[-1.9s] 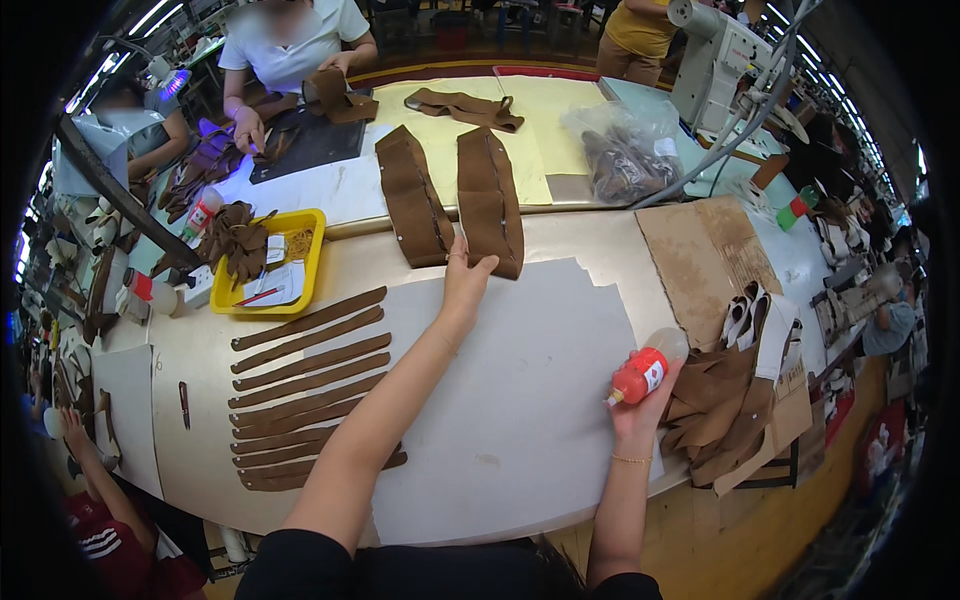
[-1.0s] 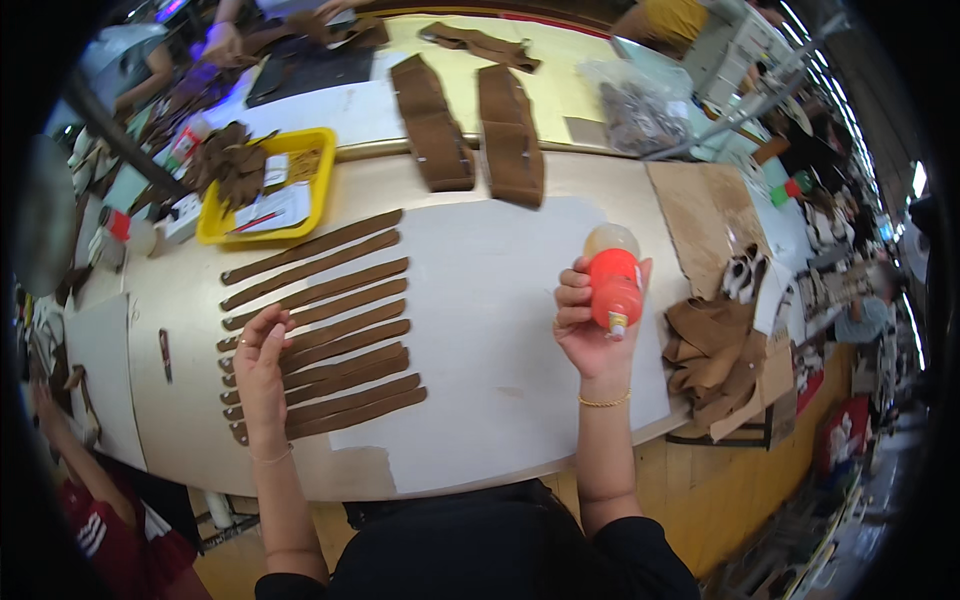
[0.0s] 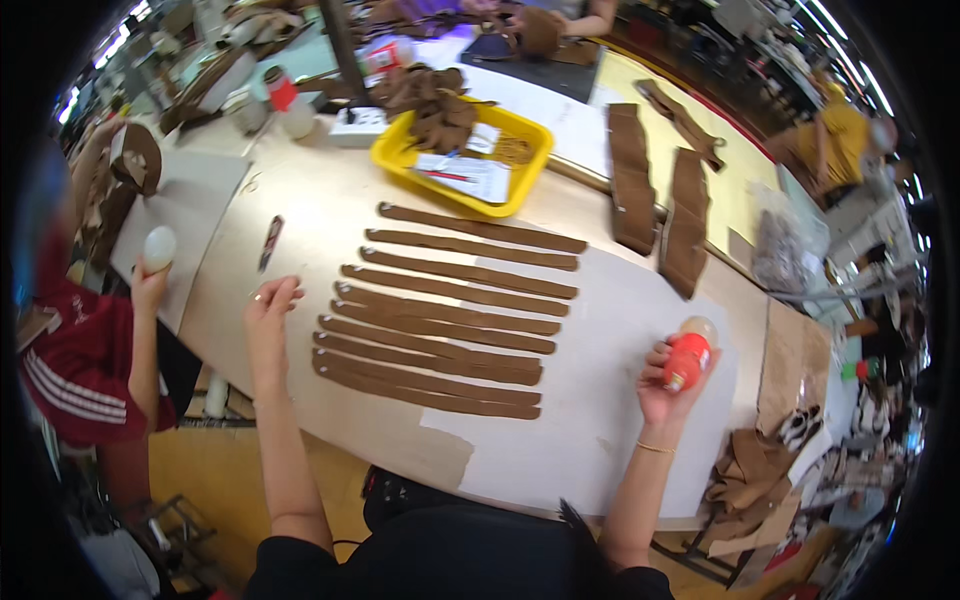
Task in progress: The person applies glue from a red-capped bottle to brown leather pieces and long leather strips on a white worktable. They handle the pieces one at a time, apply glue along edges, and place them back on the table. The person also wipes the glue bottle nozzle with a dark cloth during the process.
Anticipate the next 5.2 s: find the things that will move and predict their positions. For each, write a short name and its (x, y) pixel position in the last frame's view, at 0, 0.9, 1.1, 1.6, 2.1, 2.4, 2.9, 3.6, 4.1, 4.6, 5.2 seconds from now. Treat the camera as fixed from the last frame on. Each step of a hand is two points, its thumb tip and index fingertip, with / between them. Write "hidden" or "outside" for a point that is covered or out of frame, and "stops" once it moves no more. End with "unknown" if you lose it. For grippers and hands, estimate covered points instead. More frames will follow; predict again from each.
red-capped glue bottle: (689, 355) (678, 350) (681, 346) (682, 342) (678, 344) (674, 347) (663, 349) (687, 359) (716, 376) (751, 424) (791, 502)
long brown leather strip: (425, 399) (425, 399) (425, 399) (425, 399) (425, 399) (425, 399) (425, 399) (435, 392) (507, 415) (620, 515) (696, 555)
left hand: (292, 279)/(299, 276) (263, 289)/(246, 265) (241, 310)/(217, 298) (248, 328)/(256, 333) (333, 363)/(314, 359) (328, 362)/(308, 353) (313, 353)/(300, 348) (308, 352)/(297, 352) (350, 387)/(351, 382) (515, 572)/(552, 534) (747, 588)/(784, 578)
right hand: (722, 350)/(678, 340) (707, 344)/(664, 330) (707, 341)/(665, 327) (707, 338)/(666, 326) (706, 340)/(665, 327) (704, 342)/(663, 328) (698, 344)/(653, 334) (714, 345)/(678, 341) (748, 349)/(710, 355) (790, 400)/(755, 401) (809, 509)/(800, 479)

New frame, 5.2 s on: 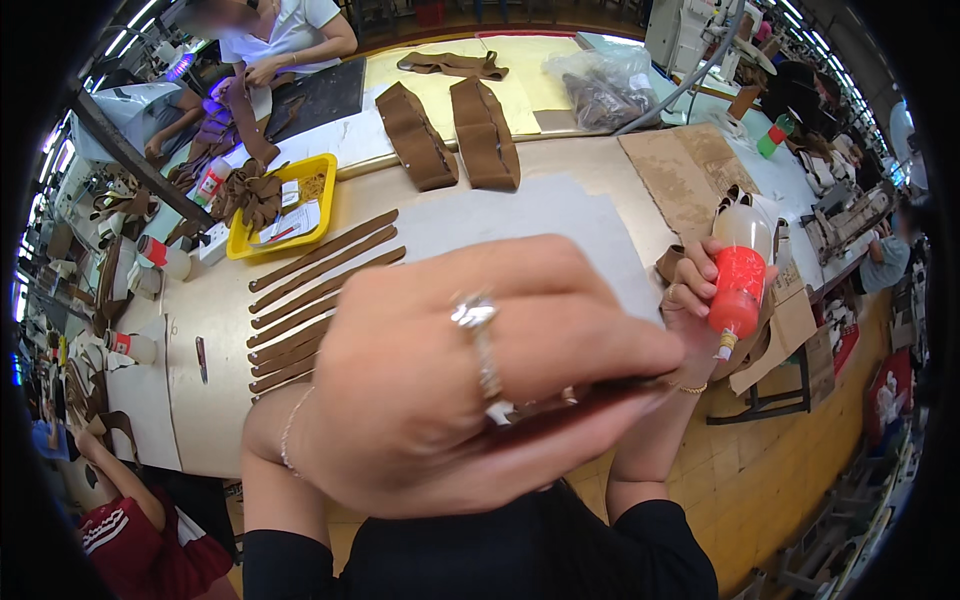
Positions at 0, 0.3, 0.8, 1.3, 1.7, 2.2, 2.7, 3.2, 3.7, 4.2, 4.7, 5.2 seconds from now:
red-capped glue bottle: (739, 276) (747, 288) (639, 248) (612, 310) (661, 352) (583, 203) (529, 184) (546, 186) (565, 169) (560, 166) (568, 165) (588, 164)
long brown leather strip: (600, 399) (565, 305) (533, 304) (529, 231) (567, 289) (546, 267) stops
long brown leather strip: hidden hidden (532, 327) (526, 299) stops
left hand: (611, 397)/(646, 345) (537, 222)/(530, 209) (475, 231)/(472, 231) (488, 165)/(485, 169) (510, 217)/(502, 214) (526, 277)/(520, 247) (528, 279)/(521, 248) unknown
right hand: (777, 269)/(717, 244) (783, 287)/(727, 255) (675, 229)/(613, 235) (645, 273)/(586, 298) (692, 323)/(644, 336) (604, 186)/(576, 195) (514, 174)/(533, 182) (530, 187)/(547, 185) (589, 153)/(557, 163) (592, 148)/(538, 161) (608, 149)/(549, 156) (627, 161)/(572, 155)

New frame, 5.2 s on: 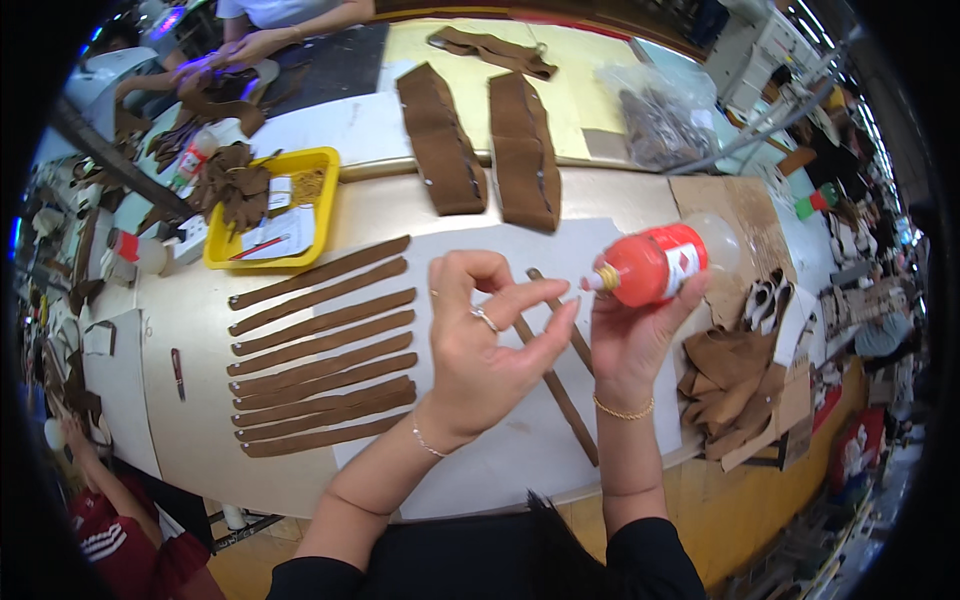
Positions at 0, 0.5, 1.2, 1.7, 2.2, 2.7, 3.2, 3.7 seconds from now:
red-capped glue bottle: (667, 261) (654, 265) (649, 288) (664, 296) (658, 293) (654, 295) (677, 302) (676, 307)
left hand: (558, 313)/(556, 288) (499, 317)/(498, 307) (464, 371)/(460, 368) (532, 426)/(533, 412) (533, 425)/(531, 416) (532, 426)/(530, 418) (529, 431)/(528, 424) (506, 387)/(506, 375)
right hand: (715, 279)/(648, 238) (687, 270)/(644, 241) (678, 281)/(642, 270) (683, 290)/(650, 283) (674, 289)/(642, 284) (673, 288)/(640, 285) (709, 312)/(671, 283) (703, 313)/(664, 289)

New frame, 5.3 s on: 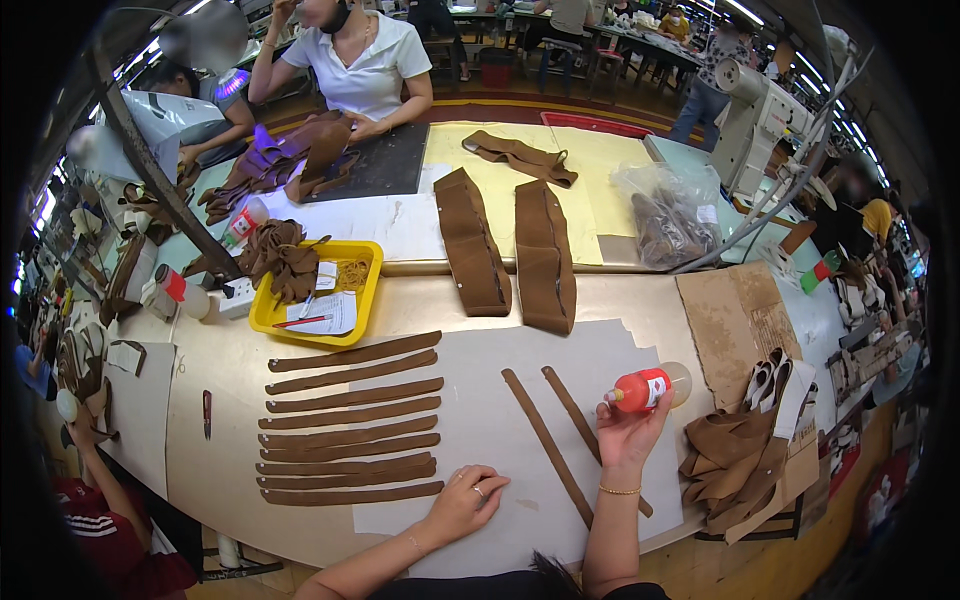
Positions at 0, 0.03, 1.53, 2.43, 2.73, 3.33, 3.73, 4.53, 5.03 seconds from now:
left hand: (499, 493)/(505, 481) (499, 492)/(505, 480) (537, 279)/(569, 221) (526, 285)/(552, 228) (527, 289)/(553, 233) (598, 280)/(593, 262) (716, 332)/(712, 315) (398, 194)/(402, 179) (324, 131)/(309, 149)
right hand: (676, 388)/(641, 378) (676, 388)/(641, 378) (679, 382)/(644, 372) (676, 381)/(641, 371) (677, 383)/(641, 374) (666, 369)/(630, 361) (682, 368)/(648, 355) (672, 377)/(637, 369) (669, 378)/(634, 371)

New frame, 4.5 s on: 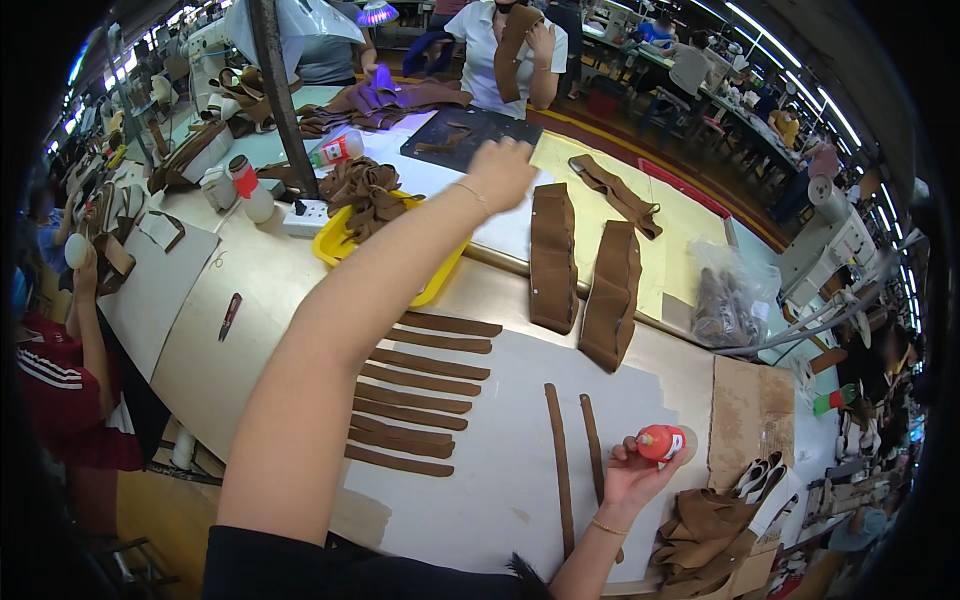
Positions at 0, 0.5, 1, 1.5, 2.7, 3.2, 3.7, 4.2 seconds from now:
red-capped glue bottle: (665, 442) (662, 442) (677, 451) (689, 443) (691, 466) (693, 462) stops
dark navy cloth: hidden (475, 89) (520, 225) (595, 471) (553, 486) (561, 488) (562, 477) (554, 471)
left hand: (515, 190)/(522, 178) (467, 102)/(440, 111) (556, 162)/(562, 185) (583, 456)/(598, 463) (560, 469)/(566, 474) (578, 465)/(583, 473) (578, 467)/(589, 457) (573, 447)/(587, 445)
right hand: (689, 448)/(662, 431) (685, 448)/(658, 431) (701, 461)/(673, 437) (720, 466)/(686, 414) (716, 500)/(696, 427) (724, 495)/(698, 423) (717, 500)/(698, 423) (726, 485)/(702, 419)

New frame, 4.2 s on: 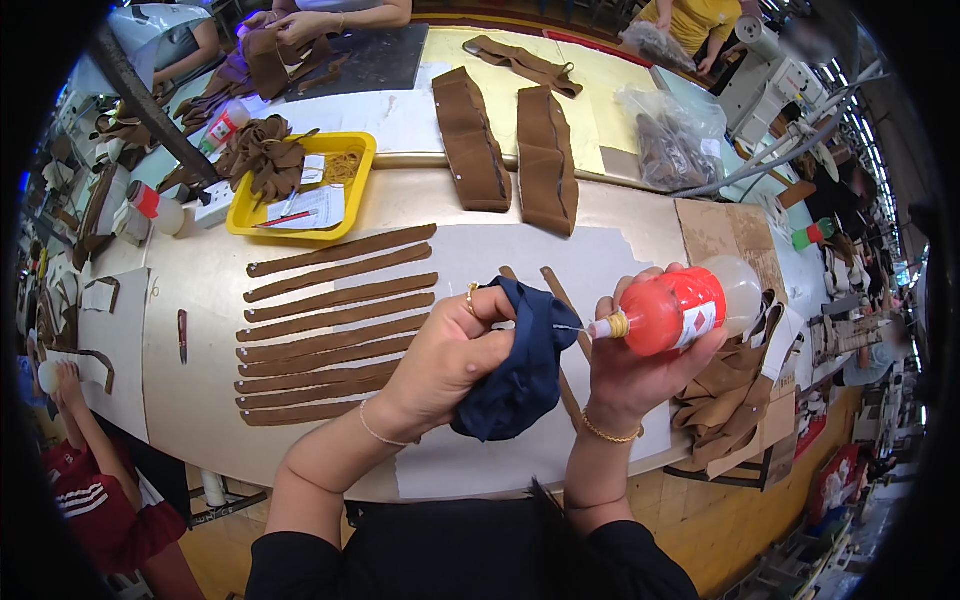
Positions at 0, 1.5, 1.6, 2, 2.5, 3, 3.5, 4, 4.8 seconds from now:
red-capped glue bottle: (682, 307) (674, 316) (674, 317) (672, 306) (670, 300) (678, 298) (660, 293) (658, 293) (650, 285)
dark navy cloth: (521, 364) (524, 360) (524, 360) (522, 361) (517, 360) (512, 357) (518, 362) (528, 346) (506, 345)
left hand: (532, 329)/(550, 322) (536, 344)/(520, 343) (535, 345)/(519, 344) (538, 332)/(531, 332) (528, 327)/(530, 328) (529, 331)/(529, 328) (517, 340)/(501, 315) (529, 335)/(495, 306) (503, 316)/(508, 278)
right hand: (728, 333)/(678, 262) (718, 354)/(671, 268) (718, 352)/(671, 268) (720, 336)/(664, 259) (722, 318)/(659, 257) (731, 317)/(667, 256) (715, 314)/(652, 250) (702, 321)/(653, 252) (704, 291)/(634, 254)

